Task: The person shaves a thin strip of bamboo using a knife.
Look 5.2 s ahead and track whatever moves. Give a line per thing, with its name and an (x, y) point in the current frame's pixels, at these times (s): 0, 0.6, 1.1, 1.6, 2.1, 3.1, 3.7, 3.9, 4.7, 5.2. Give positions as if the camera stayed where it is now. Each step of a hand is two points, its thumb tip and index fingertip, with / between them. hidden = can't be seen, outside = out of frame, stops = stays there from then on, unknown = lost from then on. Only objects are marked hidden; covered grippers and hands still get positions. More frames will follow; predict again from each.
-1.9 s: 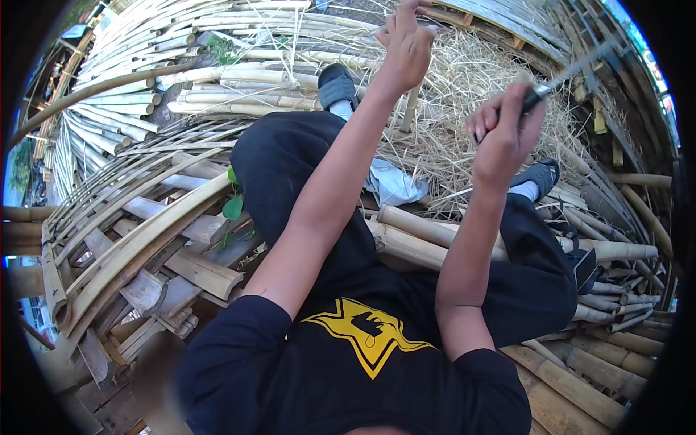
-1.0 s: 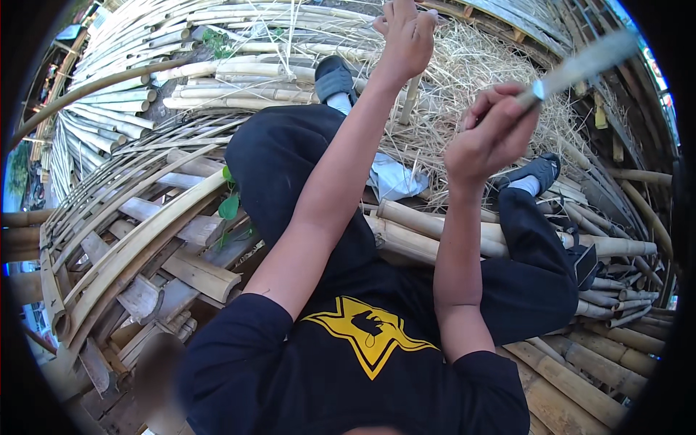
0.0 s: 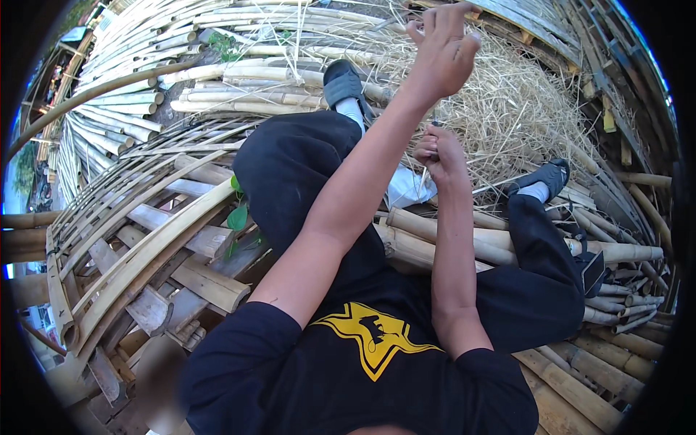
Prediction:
knife with black handle: (436, 122) (420, 114) (477, 83) (423, 125) (420, 121) (631, 101) (426, 120) (421, 114) (567, 104) (436, 113)
thin bamboo strip: (433, 107) (427, 94) (424, 85) (427, 96) (430, 97) (424, 91) (429, 100) (428, 94) (427, 79) (449, 88)
left hand: (472, 39)/(470, 7) (444, 26)/(446, 2) (433, 20)/outside (447, 18)/outside (459, 28)/(452, 7) (442, 18)/outside (457, 33)/(462, 25) (452, 29)/(442, 5) (449, 11)/outside (480, 24)/(475, 3)
right hand: (429, 123)/(430, 128) (412, 117)/(419, 122) (465, 91)/(458, 102) (418, 127)/(426, 129) (412, 125)/(418, 131) (591, 82)/(562, 68) (417, 126)/(422, 133) (413, 120)/(420, 125) (530, 91)/(503, 91) (428, 117)/(429, 129)

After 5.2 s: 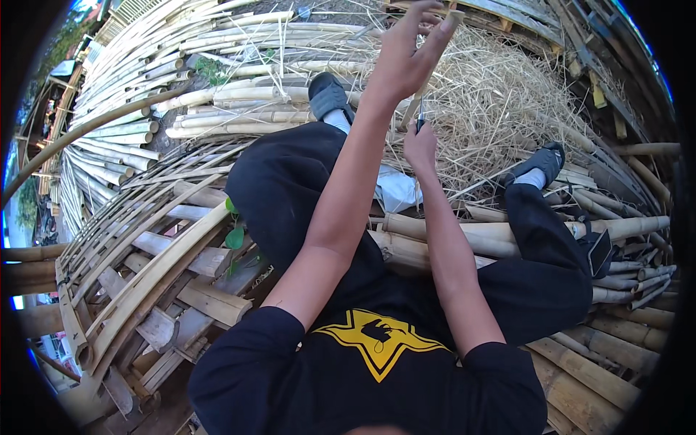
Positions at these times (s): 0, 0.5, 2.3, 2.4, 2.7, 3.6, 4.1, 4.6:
knife with black handle: (421, 114) (415, 115) (418, 114) (417, 114) (410, 124) (409, 130) (412, 129) (430, 133)
thin bamboo strip: (421, 89) (412, 96) (424, 57) (424, 58) (413, 106) (412, 122) (427, 120) (397, 116)
left hand: (441, 20)/outside (425, 11)/(436, 35) (411, 20)/(420, 14) (416, 18)/(424, 15) (430, 16)/(438, 43) (418, 26)/(421, 58) (366, 12)/(404, 61) (72, 104)/(222, 95)
right hand: (412, 119)/(416, 131) (405, 125)/(408, 140) (415, 127)/(422, 133) (413, 129)/(420, 135) (402, 133)/(406, 148) (407, 141)/(410, 147) (410, 145)/(415, 148) (426, 141)/(430, 145)

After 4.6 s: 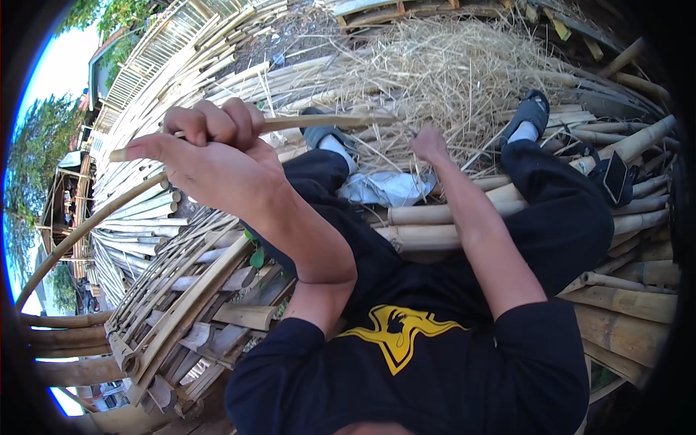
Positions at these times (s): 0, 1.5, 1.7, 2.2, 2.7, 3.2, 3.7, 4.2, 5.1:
knife with black handle: (412, 130) outside outside outside (458, 30) (416, 87) (420, 98) (454, 60) (426, 111)
thin bamboo strip: (304, 121) (302, 81) (369, 62) (445, 100) (407, 102) (404, 140) (406, 152) (416, 173) (408, 163)
left hand: (123, 160)/(201, 144) (173, 189)/(200, 166) (216, 169)/(251, 138) (432, 105)/(439, 108) (410, 94)/(425, 109) (398, 106)/(409, 111) (400, 110)/(413, 120) (414, 132)/(426, 141) (407, 121)/(418, 130)
right hand: (410, 139)/(416, 142) (423, 0)/(428, 11) outside (470, 6)/(485, 10) (448, 37)/(468, 51) (428, 99)/(456, 98) (435, 102)/(450, 101) (475, 64)/(482, 60) (443, 113)/(453, 111)

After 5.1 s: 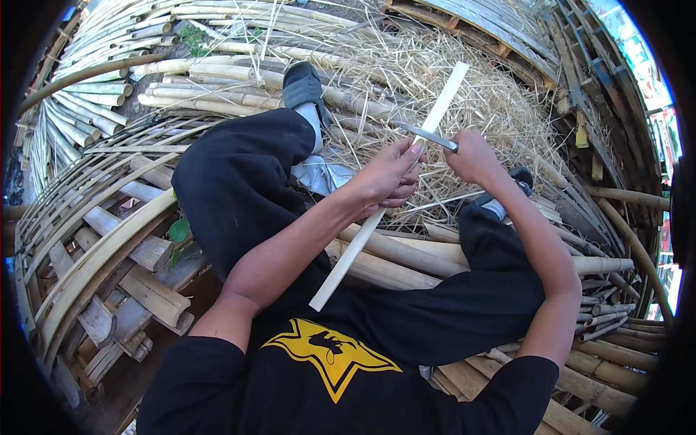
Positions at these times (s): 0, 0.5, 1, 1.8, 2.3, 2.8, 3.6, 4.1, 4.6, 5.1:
knife with black handle: (433, 137) (532, 119) (442, 122) (477, 118) (561, 117) (424, 134) (529, 125) (422, 129) (549, 124) (425, 132)
thin bamboo strip: (394, 187) (406, 204) (402, 176) (389, 195) (387, 174) (390, 172) (403, 176) (389, 175) stops
left hand: (418, 145)/(423, 160) (424, 173)/(426, 188) (425, 157)/(427, 167) (418, 169)/(405, 181) (404, 155)/(400, 167) (419, 150)/(414, 165) (421, 147)/(420, 166) (414, 147)/(408, 165) stops
right hand: (448, 150)/(458, 153) (530, 129)/(536, 130) (465, 139)/(477, 146) (489, 131)/(496, 130) (555, 132)/(559, 136) (433, 148)/(452, 157) (516, 129)/(524, 139) (432, 145)/(446, 153) (539, 127)/(545, 133) (441, 146)/(456, 153)

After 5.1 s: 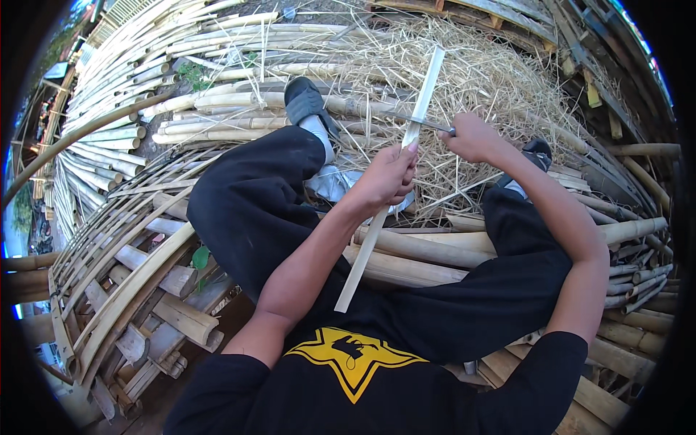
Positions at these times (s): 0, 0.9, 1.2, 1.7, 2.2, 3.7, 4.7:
knife with black handle: (428, 123) (426, 121) (485, 103) (535, 96) (434, 119) (492, 68) (516, 71)
thin bamboo strip: (397, 176) (394, 176) (400, 189) (404, 178) (393, 176) (393, 191) (398, 186)
left hand: (417, 145)/(412, 166) (415, 156)/(405, 173) (421, 161)/(410, 183) (419, 150)/(423, 171) (409, 138)/(416, 149) (412, 139)/(417, 152) (415, 150)/(416, 165)
right hand: (447, 134)/(465, 139) (450, 132)/(460, 135) (499, 111)/(504, 111) (526, 100)/(538, 112) (443, 132)/(463, 141) (503, 81)/(509, 82) (521, 85)/(526, 86)

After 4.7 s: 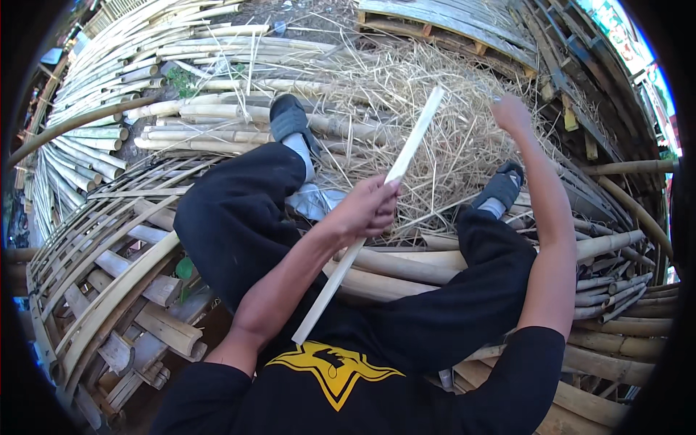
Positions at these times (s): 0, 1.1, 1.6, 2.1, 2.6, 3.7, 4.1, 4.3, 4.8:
knife with black handle: (496, 98) (543, 117) (409, 146) (435, 144) (461, 132) (407, 149) (408, 139) (409, 121) (483, 105)
thin bamboo strip: (377, 207) (365, 191) (366, 201) (363, 202) (365, 204) (361, 203) (361, 207) (353, 201) (363, 196)
left hand: (395, 173)/(396, 187) (380, 173)/(375, 181) (392, 176)/(382, 179) (385, 185)/(376, 190) (387, 179)/(380, 187) (386, 173)/(379, 185) (389, 176)/(378, 183) (375, 168)/(365, 177) (390, 166)/(388, 183)
right hand: (500, 111)/(505, 113) (537, 128)/(542, 129) (430, 155)/(440, 158) (453, 152)/(460, 149) (461, 140)/(469, 145) (432, 157)/(443, 159) (429, 143)/(437, 139) (428, 124)/(436, 119) (480, 111)/(490, 117)

